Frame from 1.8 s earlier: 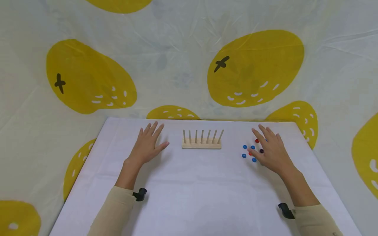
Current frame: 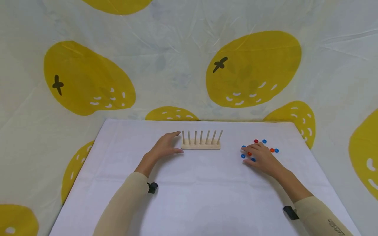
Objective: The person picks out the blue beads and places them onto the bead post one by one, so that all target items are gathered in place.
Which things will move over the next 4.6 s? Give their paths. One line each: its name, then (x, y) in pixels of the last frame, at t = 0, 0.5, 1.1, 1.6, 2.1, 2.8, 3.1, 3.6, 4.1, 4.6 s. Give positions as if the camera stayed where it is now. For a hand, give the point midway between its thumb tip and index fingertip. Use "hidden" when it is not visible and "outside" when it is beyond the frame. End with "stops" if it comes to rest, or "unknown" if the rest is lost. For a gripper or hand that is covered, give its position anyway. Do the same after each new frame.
blue bead: (243, 156) (243, 156) (243, 156) (244, 156) (242, 152) (235, 134) (227, 129) (213, 127) (202, 129) (190, 128)
right hand: (246, 156) (247, 158) (247, 158) (247, 158) (245, 154) (239, 137) (232, 131) (218, 130) (205, 131) (194, 130)

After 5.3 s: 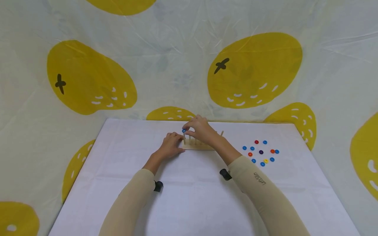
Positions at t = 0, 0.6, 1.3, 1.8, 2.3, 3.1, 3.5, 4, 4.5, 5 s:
blue bead: (184, 130) (184, 132) (184, 133) (185, 143) stops
right hand: (187, 132) (188, 135) (189, 135) (189, 135) (198, 132) (233, 138) (249, 147) (257, 158) (258, 162) (257, 162)

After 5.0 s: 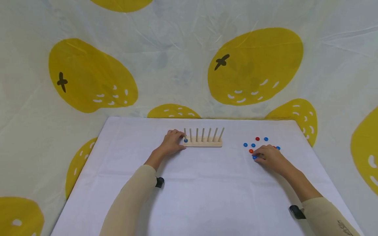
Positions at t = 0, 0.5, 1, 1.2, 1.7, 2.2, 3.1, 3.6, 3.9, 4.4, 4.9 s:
blue bead: (255, 157) (250, 154) (239, 143) (234, 137) (216, 128) (198, 127) (185, 128) stops
right hand: (258, 159) (255, 156) (243, 145) (238, 140) (220, 130) (201, 129) (188, 129) stops

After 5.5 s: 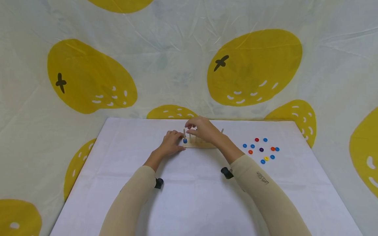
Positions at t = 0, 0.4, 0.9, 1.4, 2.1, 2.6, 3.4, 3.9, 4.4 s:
blue bead: (245, 146) (245, 146) (245, 146) (245, 146) (245, 146) (244, 145) (242, 140) (236, 130) (224, 123)
right hand: (189, 130) (199, 131) (223, 133) (243, 137) (248, 145) (248, 147) (245, 142) (240, 132) (227, 125)

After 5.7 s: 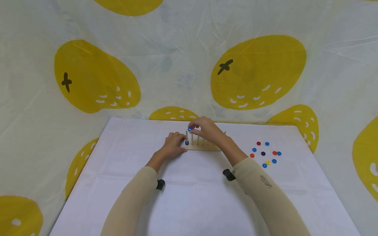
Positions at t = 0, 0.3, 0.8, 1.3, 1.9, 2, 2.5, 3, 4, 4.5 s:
blue bead: (190, 129) (187, 130) (186, 132) (186, 134) (186, 135) (187, 141) stops

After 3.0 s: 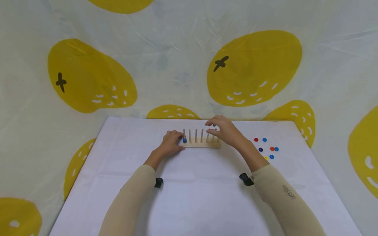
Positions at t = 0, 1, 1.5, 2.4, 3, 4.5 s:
blue bead: (251, 146) (251, 146) (251, 146) (252, 145) (247, 139) (203, 126)
right hand: (210, 129) (250, 141) (256, 145) (256, 147) (251, 142) (207, 128)

